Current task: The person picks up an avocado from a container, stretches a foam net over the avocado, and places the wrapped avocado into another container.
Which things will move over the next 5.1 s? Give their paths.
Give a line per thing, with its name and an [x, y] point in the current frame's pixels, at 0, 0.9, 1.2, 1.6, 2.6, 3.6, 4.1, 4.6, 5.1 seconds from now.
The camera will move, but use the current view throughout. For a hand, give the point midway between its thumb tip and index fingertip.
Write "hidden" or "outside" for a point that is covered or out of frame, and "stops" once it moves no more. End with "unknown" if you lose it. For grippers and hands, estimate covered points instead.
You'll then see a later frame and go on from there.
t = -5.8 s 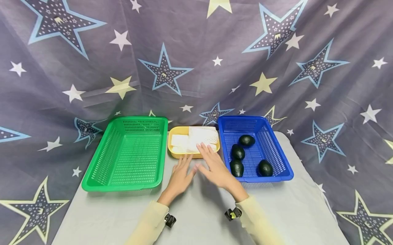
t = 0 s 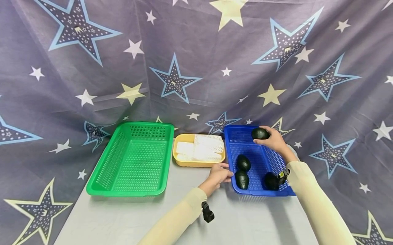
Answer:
dark green avocado: [260, 134] [250, 138] [246, 143] [241, 147] [222, 152] [214, 153] [213, 154] [213, 154] [210, 159]
left hand: [226, 170] [227, 169] [226, 169] [221, 160] [213, 146] [203, 148] [203, 148] [203, 149] [200, 154]
right hand: [251, 134] [240, 137] [236, 142] [231, 145] [214, 151] [215, 151] [214, 152] [214, 152] [211, 157]

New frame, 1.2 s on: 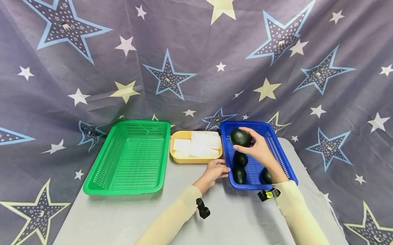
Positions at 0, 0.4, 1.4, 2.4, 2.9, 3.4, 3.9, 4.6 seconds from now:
dark green avocado: [241, 138] [237, 142] [218, 148] [210, 149] [209, 150] [209, 150] [206, 155] [201, 165]
left hand: [223, 165] [218, 156] [209, 142] [199, 144] [199, 145] [199, 146] [196, 151] [192, 160]
right hand: [232, 137] [227, 141] [210, 147] [211, 147] [210, 148] [210, 149] [207, 154] [203, 163]

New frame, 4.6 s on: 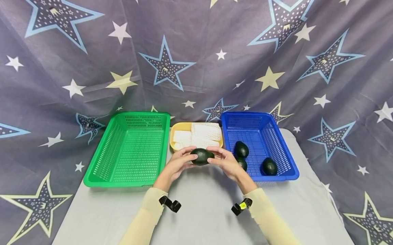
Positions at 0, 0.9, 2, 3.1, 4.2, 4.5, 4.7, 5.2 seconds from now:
dark green avocado: [201, 157] [196, 164] [196, 167] stops
left hand: [192, 151] [186, 159] stops
right hand: [203, 154] [196, 161] [197, 164] [197, 161] [200, 128] [202, 131] [205, 132] [205, 132]

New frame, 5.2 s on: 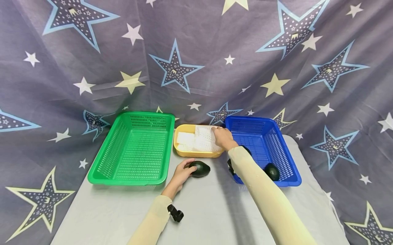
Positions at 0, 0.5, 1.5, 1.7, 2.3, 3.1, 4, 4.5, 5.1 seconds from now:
white foam net sleeve: [207, 134] [208, 134] [212, 125] [212, 126] [213, 132] [205, 151] [201, 151] [195, 153] [198, 159]
left hand: [190, 163] [190, 163] [191, 162] [191, 162] [191, 161] [191, 147] [187, 146] [194, 150] [196, 154]
right hand: [209, 135] [211, 133] [215, 124] [216, 126] [218, 133] [209, 150] [207, 151] [203, 152] [202, 153]

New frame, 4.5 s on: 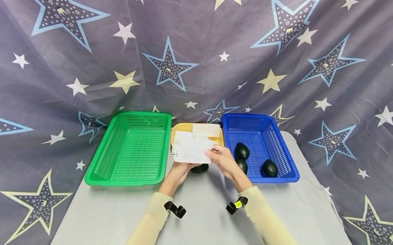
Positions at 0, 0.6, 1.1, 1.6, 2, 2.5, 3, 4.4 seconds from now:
white foam net sleeve: [192, 152] [195, 157] [202, 158] [204, 156] [203, 156] [205, 158] [201, 154] [195, 156]
left hand: [191, 149] [193, 153] [195, 154] [194, 151] [195, 150] [192, 149] [191, 149] [181, 156]
right hand: [200, 150] [199, 152] [199, 154] [201, 152] [201, 152] [205, 153] [207, 145] [197, 147]

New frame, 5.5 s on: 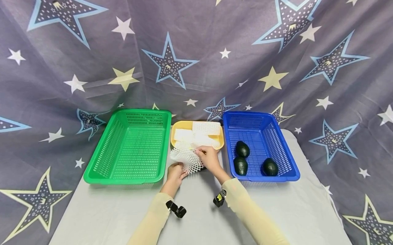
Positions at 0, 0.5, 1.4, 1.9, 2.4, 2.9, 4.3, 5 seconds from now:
white foam net sleeve: [187, 158] [193, 157] [193, 157] [196, 156] [196, 157] [198, 156] [195, 162] [196, 164]
left hand: [178, 162] [180, 161] [181, 160] [183, 157] [183, 156] [182, 154] [179, 161] [181, 162]
right hand: [191, 150] [197, 152] [197, 151] [201, 152] [200, 151] [201, 155] [199, 161] [199, 163]

